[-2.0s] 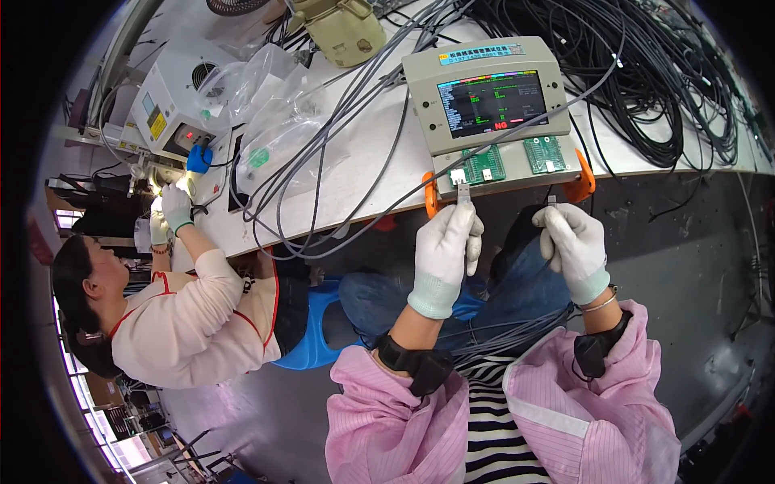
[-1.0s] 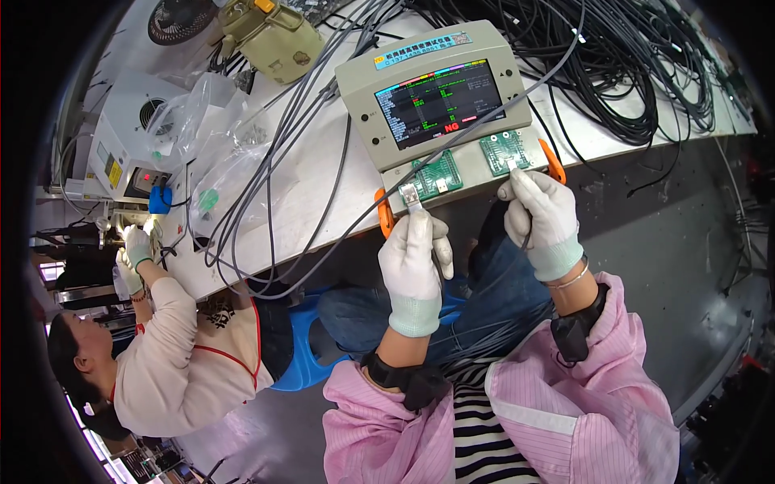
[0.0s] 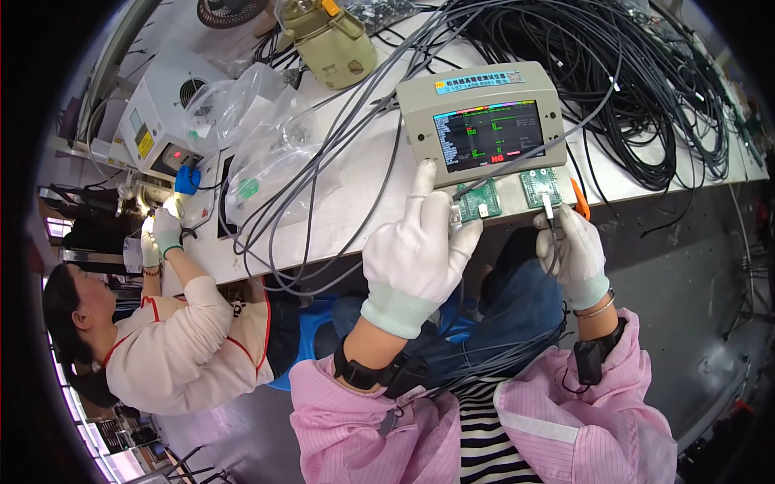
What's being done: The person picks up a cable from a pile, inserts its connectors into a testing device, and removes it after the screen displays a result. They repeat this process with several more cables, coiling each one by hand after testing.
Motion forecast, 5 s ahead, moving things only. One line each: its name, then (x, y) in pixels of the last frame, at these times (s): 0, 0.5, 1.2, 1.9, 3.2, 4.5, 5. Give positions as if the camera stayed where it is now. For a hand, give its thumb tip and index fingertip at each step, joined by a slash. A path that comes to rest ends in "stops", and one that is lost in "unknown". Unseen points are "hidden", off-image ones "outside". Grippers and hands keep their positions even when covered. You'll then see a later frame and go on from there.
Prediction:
gray USB cable: (503, 312) (480, 323) (498, 338) (496, 343) (485, 367) (501, 358) (432, 303)
left hand: (468, 222)/(443, 210) (445, 246)/(440, 249) (459, 240)/(479, 254) (460, 230)/(477, 241) (471, 376)/(455, 363) (468, 373)/(471, 359) (382, 315)/(380, 310)
right hand: (568, 204)/(537, 222) (571, 206)/(540, 227) (554, 209)/(536, 238) (543, 228)/(531, 259) (473, 365)/(486, 381) (565, 273)/(535, 267) (508, 280)/(501, 288)

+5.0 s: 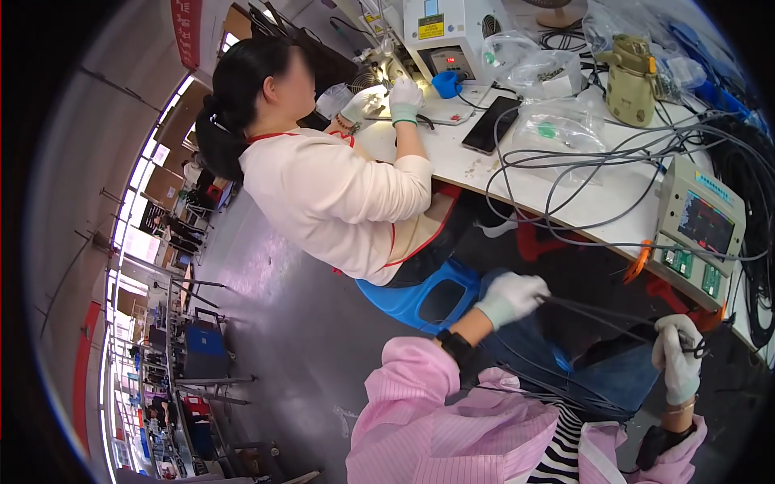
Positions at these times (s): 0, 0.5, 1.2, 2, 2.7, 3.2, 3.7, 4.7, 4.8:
gray USB cable: (599, 315) (599, 302) (573, 310) (737, 151) (751, 146) hidden (755, 143) hidden hidden
left hand: (543, 301)/(544, 297) (519, 262)/(521, 255) (446, 272)/(440, 273) (483, 200)/(491, 193) (616, 126)/(628, 110) (619, 222)/(639, 171) (583, 272)/(607, 225) (553, 259)/(573, 232) (557, 258)/(575, 227)
right hand: (665, 327)/(657, 330) (701, 327)/(696, 321) (704, 340)/(695, 331) unknown

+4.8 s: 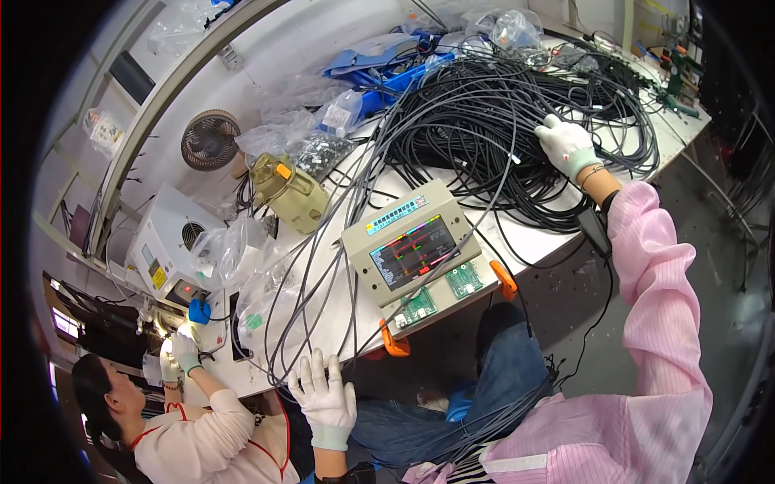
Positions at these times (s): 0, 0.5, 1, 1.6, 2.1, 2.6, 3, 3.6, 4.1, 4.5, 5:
gray USB cable: hidden (398, 124) (409, 124) (479, 103) (529, 319) (415, 403) (500, 400) (603, 371) (587, 394) (470, 365) (476, 355)
left hand: (348, 387)/(333, 360) (380, 372)/(374, 344) (370, 347)/(368, 323) (333, 321)/(327, 313) (395, 400)/(361, 348) (377, 401)/(360, 377) (393, 443)/(392, 432) (439, 429)/(430, 413) (444, 452)/(454, 408) (483, 407)/(477, 354) (464, 410)/(458, 404)
right hand: (547, 139)/(543, 135) (545, 121)/(545, 114) (628, 176)/(623, 168) (724, 159)/(713, 169) (587, 228)/(580, 218) (453, 380)/(468, 369) (613, 216)/(599, 228) (624, 243)/(623, 255) (621, 260)/(619, 266) (479, 429)/(484, 420) (453, 429)/(439, 369)

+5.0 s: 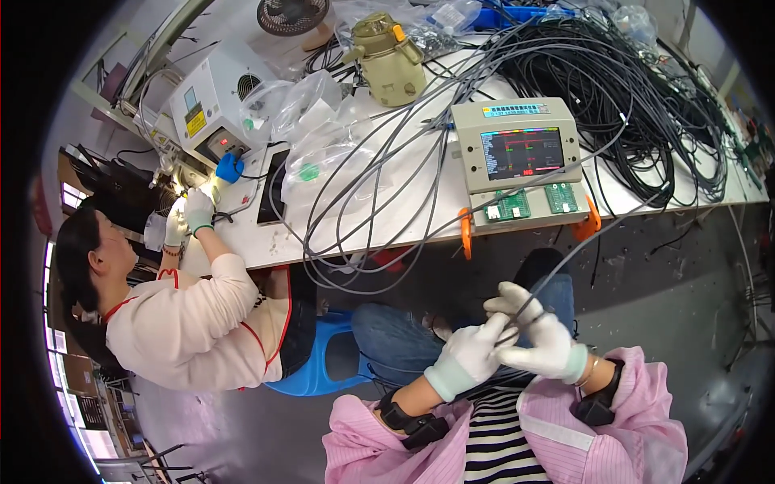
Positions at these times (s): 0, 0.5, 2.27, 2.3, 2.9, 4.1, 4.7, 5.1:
gray USB cable: (545, 281) (556, 310) (532, 325) (533, 323) (532, 314) stops
left hand: (511, 337)/(503, 330) (501, 354)/(500, 347) (492, 236)/(504, 252) (492, 235)/(505, 251) (501, 232)/(516, 248) (431, 182)/(423, 189) (450, 220)/(434, 233) (488, 233)/(505, 241)
right hand: (503, 353)/(506, 283) (636, 231)/(605, 213) (580, 241)/(554, 252) (581, 238)/(554, 255) (577, 215)/(561, 244) (622, 186)/(611, 190) (601, 224)/(588, 236) (569, 210)/(552, 232)

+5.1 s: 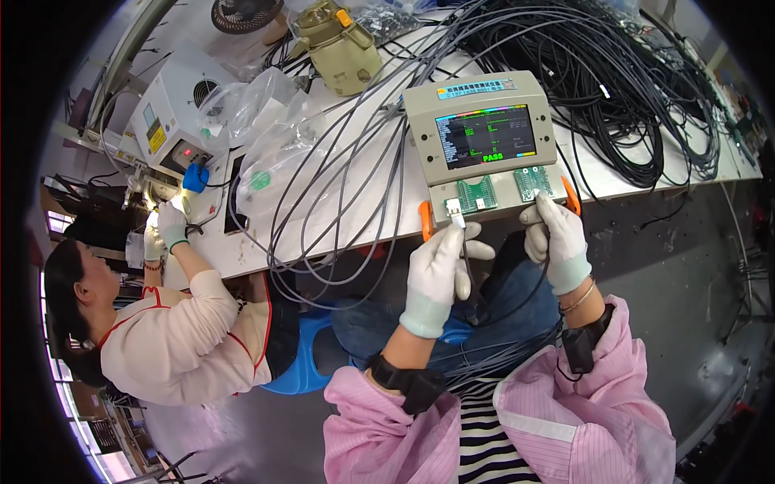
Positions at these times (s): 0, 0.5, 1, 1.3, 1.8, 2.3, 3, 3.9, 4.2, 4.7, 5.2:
gray USB cable: (503, 317) (510, 352) (490, 362) (489, 359) (549, 287) (529, 351) (486, 355) (482, 357) (539, 364) (495, 375) (518, 372)
left hand: (452, 227)/(474, 232) (491, 271)/(501, 283) (498, 317)/(506, 289) (491, 325)/(492, 274) (439, 332)/(438, 326) (336, 400)/(323, 380) (360, 377)/(355, 388) (368, 388)/(362, 390) (425, 350)/(433, 334) (479, 326)/(487, 322) (490, 336)/(492, 336)
right hand: (544, 195)/(526, 220) (522, 274)/(522, 280) (488, 335)/(488, 317) (484, 334)/(478, 320) (721, 217)/(706, 200) (731, 246)/(727, 238) (642, 303)/(637, 304) (596, 316)/(594, 326) (577, 322)/(582, 324) (497, 342)/(503, 335) (520, 319)/(509, 315)

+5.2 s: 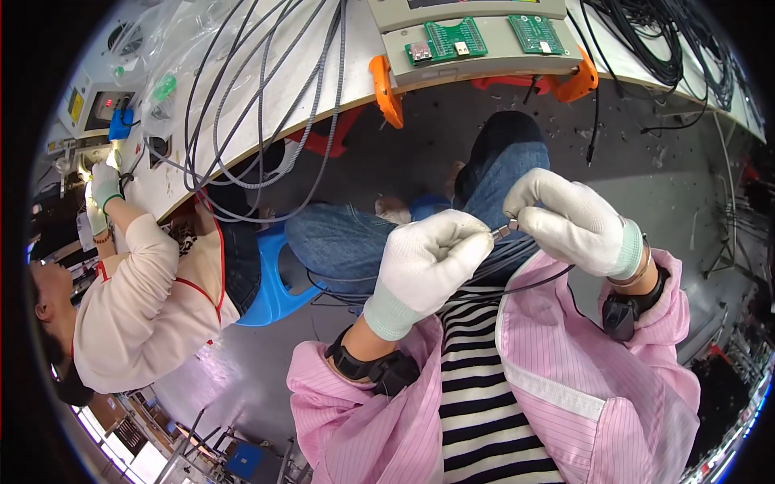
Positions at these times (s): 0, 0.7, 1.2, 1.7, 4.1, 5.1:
gray USB cable: (521, 288) (525, 290) (530, 280) (499, 266) hidden hidden
left hand: (482, 239)/(485, 238) (494, 247)/(498, 251) (528, 224)/(529, 184) (489, 226)/(493, 200) (412, 238)/(417, 231) (618, 12)/(622, 26)
right hand: (525, 216)/(507, 210) (526, 242)/(493, 218) (532, 254)/(517, 227) (586, 206)/(585, 203) unknown

